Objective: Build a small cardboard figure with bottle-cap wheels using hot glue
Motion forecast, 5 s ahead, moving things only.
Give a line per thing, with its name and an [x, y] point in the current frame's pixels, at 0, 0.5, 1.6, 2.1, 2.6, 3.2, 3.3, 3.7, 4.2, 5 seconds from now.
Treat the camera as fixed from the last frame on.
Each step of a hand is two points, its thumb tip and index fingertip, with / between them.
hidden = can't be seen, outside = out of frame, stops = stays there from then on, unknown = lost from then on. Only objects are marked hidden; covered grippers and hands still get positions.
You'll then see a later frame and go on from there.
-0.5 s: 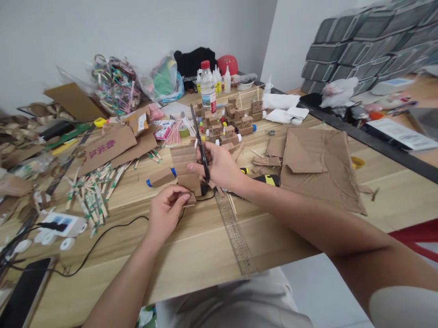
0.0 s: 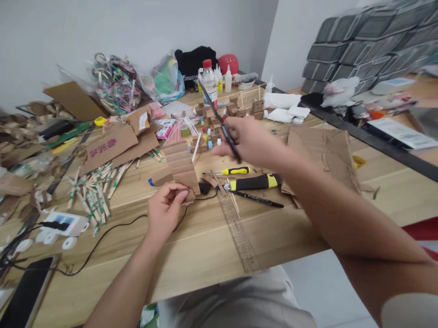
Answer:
black scissors: [223, 126] [296, 159] [193, 142] [191, 155] [191, 162] [201, 148] [197, 154] [186, 159] [195, 176] [196, 176]
small narrow cardboard strip: [188, 196] [197, 197] [174, 187] [173, 188] [172, 189] [185, 196] [182, 192] [163, 184] [158, 181] [163, 183]
long corrugated cardboard piece: [181, 167] [193, 168] [166, 175] [179, 182] [179, 181] [174, 174] [170, 173] [160, 169] [155, 168] [162, 171]
left hand: [191, 190]/[185, 191] [204, 193]/[194, 192] [177, 179]/[176, 181] [169, 184]/[175, 186] [173, 182]/[170, 182] [188, 188]/[186, 191] [186, 184]/[183, 187] [165, 177]/[162, 180] [159, 176]/[156, 179] [168, 179]/[161, 182]
right hand: [210, 153]/[229, 143] [299, 167]/[303, 164] [162, 172]/[190, 157] [172, 184]/[192, 167] [173, 183]/[192, 171] [171, 172]/[196, 161] [168, 178]/[194, 166] [165, 184]/[189, 174] [183, 188]/[199, 181] [187, 184]/[196, 186]

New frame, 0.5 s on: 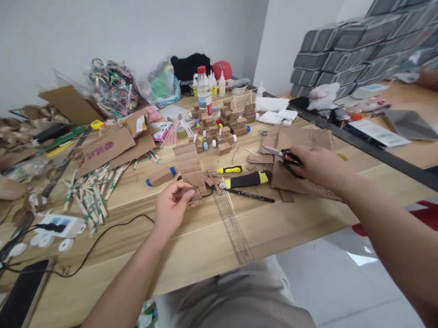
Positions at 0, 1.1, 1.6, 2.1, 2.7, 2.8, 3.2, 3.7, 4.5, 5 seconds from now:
black scissors: [285, 158] [189, 142] [187, 154] [187, 161] [197, 147] [192, 153] [182, 158] [191, 175] stops
small narrow cardboard strip: [194, 194] [171, 185] [170, 185] [169, 186] [182, 193] [179, 189] [161, 182] [156, 179] [160, 182] [168, 182]
long corrugated cardboard piece: [189, 166] [165, 172] [177, 179] [176, 178] [172, 172] [167, 170] [158, 166] [154, 166] [160, 169] [167, 171]
left hand: [200, 190]/[191, 190] [174, 177]/[173, 180] [166, 182]/[172, 184] [170, 179]/[167, 180] [184, 185]/[183, 189] [182, 182]/[179, 185] [162, 174]/[159, 179] [157, 174]/[153, 177] [165, 177]/[159, 180] [170, 179]/[166, 180]
right hand: [288, 165]/[291, 162] [160, 169]/[186, 156] [169, 181]/[188, 166] [170, 180]/[188, 170] [169, 170]/[192, 160] [166, 175]/[190, 164] [163, 180]/[186, 172] [180, 186]/[195, 179] [184, 183]/[192, 185] [177, 189]/[194, 189]

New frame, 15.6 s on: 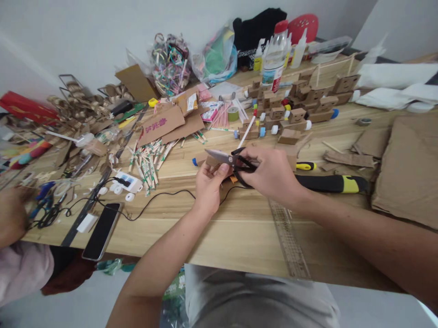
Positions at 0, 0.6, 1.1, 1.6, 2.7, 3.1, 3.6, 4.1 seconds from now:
black scissors: [233, 161] [241, 155] [241, 154] [240, 155] [234, 158] [240, 154] [242, 152] [235, 161]
left hand: [228, 163]/[220, 158] [224, 163]/[217, 150] [217, 161]/[214, 151] [221, 158]/[215, 159] [214, 155]/[210, 161] [219, 157]/[212, 161] [223, 159]/[213, 159] [217, 157]/[213, 159]
right hand: [235, 170]/[232, 170] [220, 167]/[233, 165] [219, 177]/[233, 165] [218, 173]/[233, 166] [216, 174]/[225, 165] [218, 172]/[230, 163] [220, 170]/[234, 162] [220, 174]/[229, 170]

